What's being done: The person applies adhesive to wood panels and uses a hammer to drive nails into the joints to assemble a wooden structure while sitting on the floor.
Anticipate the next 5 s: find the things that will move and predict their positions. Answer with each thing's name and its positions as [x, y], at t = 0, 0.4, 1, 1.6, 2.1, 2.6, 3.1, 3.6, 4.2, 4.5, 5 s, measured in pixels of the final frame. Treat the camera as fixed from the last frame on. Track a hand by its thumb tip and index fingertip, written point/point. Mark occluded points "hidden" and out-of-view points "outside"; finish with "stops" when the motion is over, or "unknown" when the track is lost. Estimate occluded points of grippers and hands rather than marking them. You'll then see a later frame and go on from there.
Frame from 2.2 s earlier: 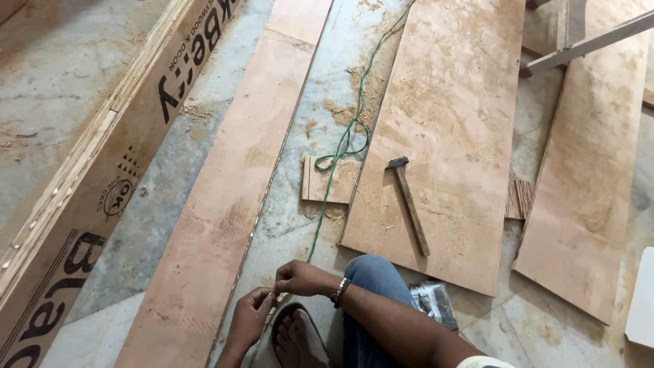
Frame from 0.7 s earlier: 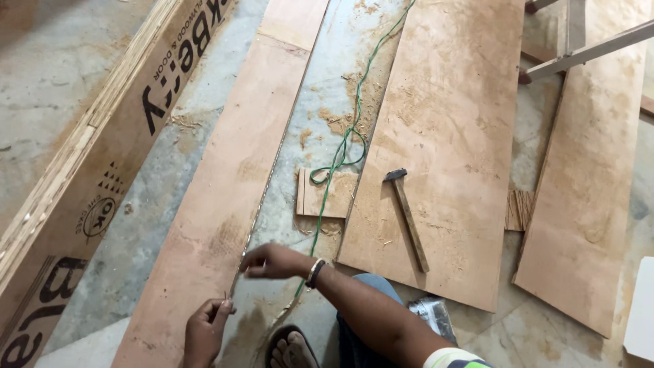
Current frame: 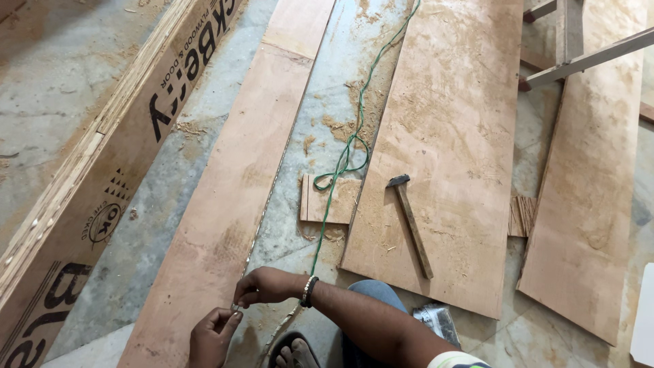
long narrow plywood strip: [237, 179] [237, 179] [237, 179] [237, 179] [237, 179] [237, 179] [237, 179] [237, 179] [237, 179] [237, 179] [223, 145]
small metal nail: hidden hidden hidden hidden hidden hidden hidden hidden [166, 271] [180, 228] [193, 205]
left hand: [238, 316]/[237, 316] [232, 316]/[235, 310] [220, 310]/[229, 320] [233, 311]/[234, 321] [236, 315]/[234, 312] [226, 309]/[231, 309] [232, 307]/[235, 307] [240, 311]/[240, 306] [165, 274]/[161, 273] [180, 231]/[175, 231] [193, 207]/[191, 209]
right hand: [243, 306]/[239, 303] [242, 290]/[245, 290] [240, 287]/[245, 285] [246, 283]/[244, 280] [247, 282]/[242, 280] [240, 287]/[244, 287] [245, 298]/[244, 295] [244, 307]/[241, 304] [261, 236]/[272, 226] [254, 237]/[258, 234] [243, 240]/[242, 231]

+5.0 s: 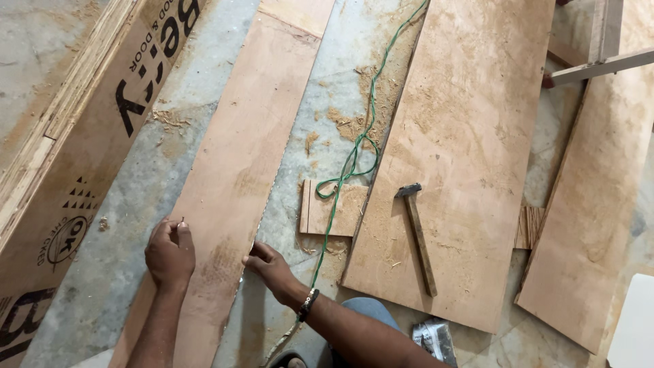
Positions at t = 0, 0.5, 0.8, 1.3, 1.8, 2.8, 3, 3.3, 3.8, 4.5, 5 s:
hammer with wooden handle: [419, 235] [419, 235] [419, 235] [419, 235] [419, 235] [467, 216] [412, 202] [350, 200] [338, 187] [327, 220] [340, 257]
long narrow plywood strip: [229, 179] [230, 191] [253, 218] outside outside outside outside [261, 336] [273, 242] [294, 205] [313, 208]
small metal nail: [182, 220] [172, 248] hidden hidden hidden hidden hidden hidden hidden hidden hidden
left hand: [183, 224]/[179, 225] [174, 253]/[170, 256] [180, 296]/[175, 296] [220, 339]/[214, 335] [270, 318]/[268, 313] [248, 294]/[245, 292] [243, 288]/[240, 287] [235, 242]/[231, 241] [236, 212]/[231, 208] [218, 288]/[207, 282] [234, 324]/[234, 320]
right hand: [247, 260]/[242, 245] [249, 301]/[238, 269] [265, 344]/[243, 319] [277, 345]/[267, 325] [339, 254]/[320, 251] [461, 225]/[456, 229] [403, 216]/[404, 223] [338, 220]/[337, 216] [321, 217]/[323, 210] [310, 246]/[310, 237] [330, 282]/[330, 271]

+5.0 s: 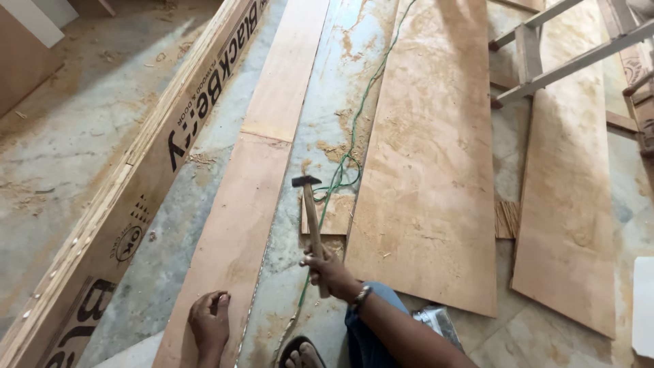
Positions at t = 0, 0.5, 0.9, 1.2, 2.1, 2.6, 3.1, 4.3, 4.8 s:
hammer with wooden handle: [313, 230] [442, 165] [347, 209] [298, 238] [303, 241] [297, 240] [299, 238] [308, 232] [308, 233]
left hand: [225, 297]/[225, 295] [105, 224]/[104, 221] [228, 240]/[231, 239] [242, 276]/[245, 273] [258, 230]/[255, 229] [258, 241]/[257, 237] [258, 239]/[256, 237] [265, 234]/[262, 234] [263, 230]/[263, 229]
right hand: [308, 260]/[309, 252] [427, 176]/[419, 161] [339, 223]/[330, 212] [291, 267]/[283, 248] [289, 269]/[285, 253] [289, 270]/[284, 256] [289, 269]/[284, 254] [297, 262]/[289, 247] [300, 262]/[293, 247]

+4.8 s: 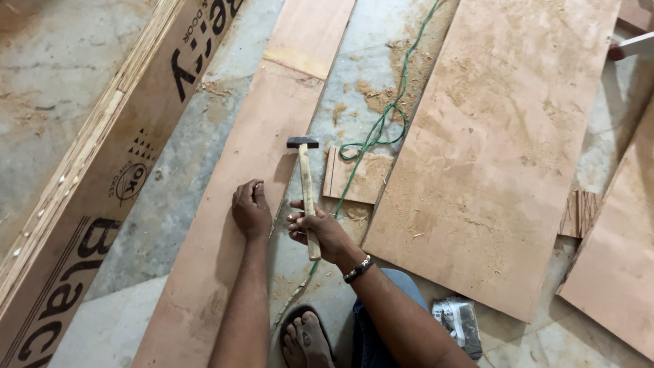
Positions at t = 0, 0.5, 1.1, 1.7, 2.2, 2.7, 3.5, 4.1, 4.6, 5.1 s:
hammer with wooden handle: [308, 193] [310, 192] [338, 170] [339, 174] [327, 182] [310, 186] [318, 179] [340, 177] [293, 193] [288, 195]
right hand: [300, 222]/[293, 204] [302, 221]/[295, 203] [338, 200]/[320, 194] [339, 223]/[325, 224] [324, 228]/[308, 234] [305, 234]/[291, 240] [308, 210]/[295, 213] [323, 216]/[306, 214] [290, 232]/[276, 229] [288, 239]/[276, 232]

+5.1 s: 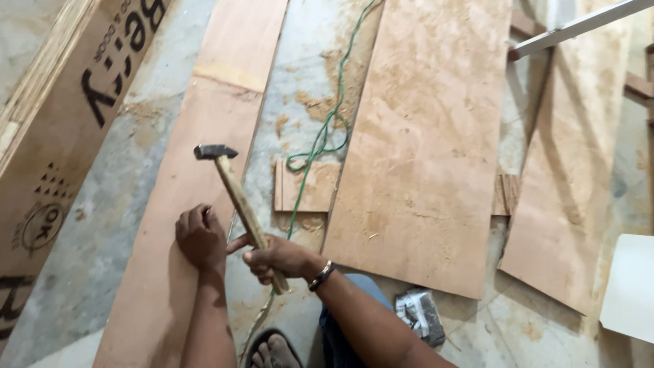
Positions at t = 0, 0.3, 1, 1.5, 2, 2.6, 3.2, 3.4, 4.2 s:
hammer with wooden handle: [242, 212] [245, 218] [243, 217] [243, 216] [243, 214] [245, 214] [242, 212] [256, 199] [291, 198]
left hand: [211, 210]/[208, 208] [209, 215]/[206, 213] [210, 214]/[207, 213] [209, 213]/[206, 212] [210, 212]/[206, 210] [210, 213]/[207, 211] [209, 211]/[204, 211] [212, 205]/[209, 204] [241, 202]/[239, 199]
right hand: [245, 258]/[231, 252] [244, 258]/[230, 255] [242, 256]/[229, 255] [243, 252]/[229, 254] [243, 252]/[229, 252] [243, 251]/[230, 251] [241, 248]/[230, 247] [256, 238]/[243, 231] [280, 222]/[276, 221]

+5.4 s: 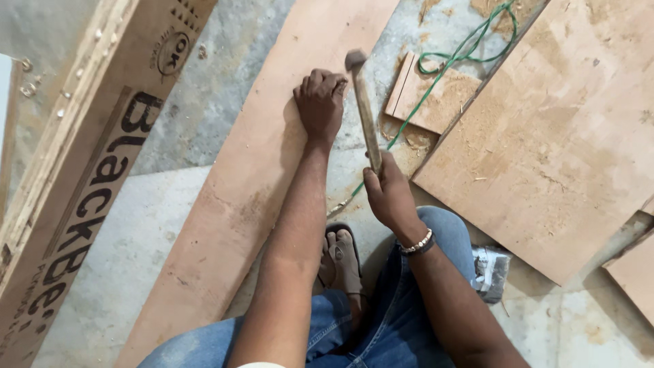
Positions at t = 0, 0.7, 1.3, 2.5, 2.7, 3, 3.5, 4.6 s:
hammer with wooden handle: [366, 118] [404, 127] [390, 122] [372, 116] [397, 105] [374, 110] [402, 107] [370, 116]
left hand: [345, 83]/[342, 79] [353, 92]/[323, 62] [350, 104]/[314, 61] [350, 97]/[307, 64] [349, 95]/[308, 63] stops
right hand: [367, 170]/[373, 156] [396, 146]/[390, 143] [385, 137]/[378, 136] [368, 165]/[367, 157] [387, 161]/[383, 148] [378, 157]/[375, 155] [393, 150]/[388, 142] [378, 142]/[380, 139]

